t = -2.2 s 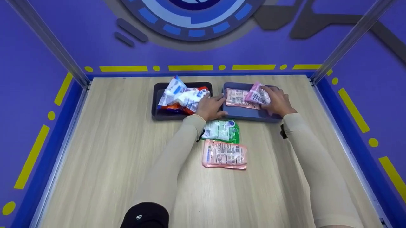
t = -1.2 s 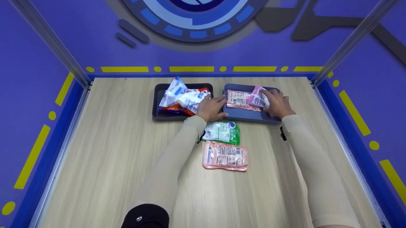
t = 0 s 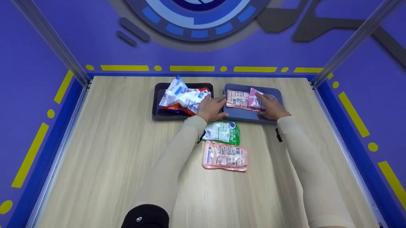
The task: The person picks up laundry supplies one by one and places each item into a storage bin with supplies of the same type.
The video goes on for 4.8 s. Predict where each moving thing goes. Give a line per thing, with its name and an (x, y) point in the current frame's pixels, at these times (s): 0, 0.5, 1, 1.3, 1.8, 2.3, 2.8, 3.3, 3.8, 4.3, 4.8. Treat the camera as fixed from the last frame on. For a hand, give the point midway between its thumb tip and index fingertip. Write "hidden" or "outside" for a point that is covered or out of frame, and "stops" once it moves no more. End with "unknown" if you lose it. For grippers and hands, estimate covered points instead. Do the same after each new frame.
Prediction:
right hand: (258, 106) (259, 106) (261, 105) (262, 107) (260, 112) (252, 123) (247, 130) (245, 134) (239, 136) (234, 138) (228, 140)

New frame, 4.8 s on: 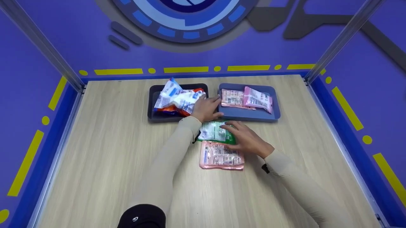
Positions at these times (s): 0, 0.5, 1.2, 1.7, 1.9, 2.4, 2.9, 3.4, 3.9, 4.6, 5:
green and white pouch: (217, 132) (217, 132) (217, 132) (215, 132) (215, 131) (216, 132) (218, 131) (220, 131) (221, 131) (223, 131) (225, 131)
right hand: (225, 139) (220, 141) (214, 141) (212, 142) (212, 142) (214, 140) (217, 139) (220, 139) (221, 139) (223, 139) (225, 139)

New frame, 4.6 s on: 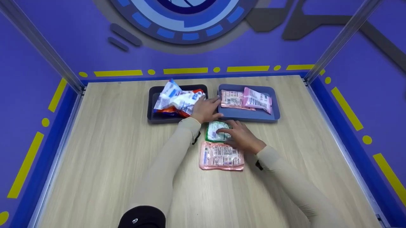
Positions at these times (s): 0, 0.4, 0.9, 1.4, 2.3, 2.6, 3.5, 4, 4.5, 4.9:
green and white pouch: (223, 132) (225, 132) (228, 132) (231, 132) (234, 133) (236, 133) (238, 133) (240, 133) (241, 132) (243, 131)
right hand: (223, 140) (224, 140) (228, 139) (230, 139) (235, 139) (236, 139) (240, 139) (241, 139) (243, 138) (244, 137)

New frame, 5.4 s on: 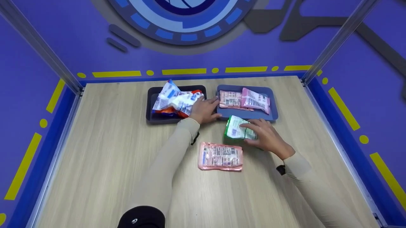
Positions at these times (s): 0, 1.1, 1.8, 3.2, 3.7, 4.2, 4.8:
green and white pouch: (243, 129) (244, 124) (245, 119) (244, 106) (243, 105) stops
right hand: (244, 136) (246, 130) (247, 126) (246, 112) (245, 110) (245, 109) (243, 108)

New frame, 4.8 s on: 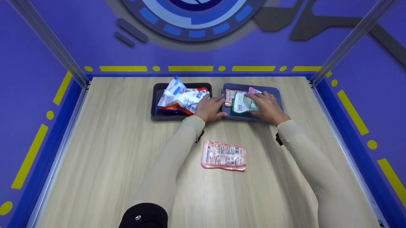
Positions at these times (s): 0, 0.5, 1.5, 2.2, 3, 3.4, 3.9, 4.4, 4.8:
green and white pouch: (248, 103) (246, 104) (241, 106) stops
right hand: (249, 107) (247, 107) (242, 109) (241, 109) (241, 109) (240, 110) (243, 110) stops

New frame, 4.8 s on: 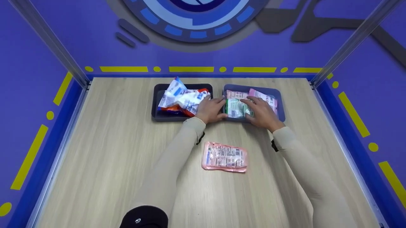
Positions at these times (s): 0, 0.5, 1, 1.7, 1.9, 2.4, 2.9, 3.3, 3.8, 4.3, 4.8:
right hand: (244, 110) (243, 117) (240, 127) (237, 138) (236, 140) (232, 147) (230, 154) (228, 158) (227, 162) stops

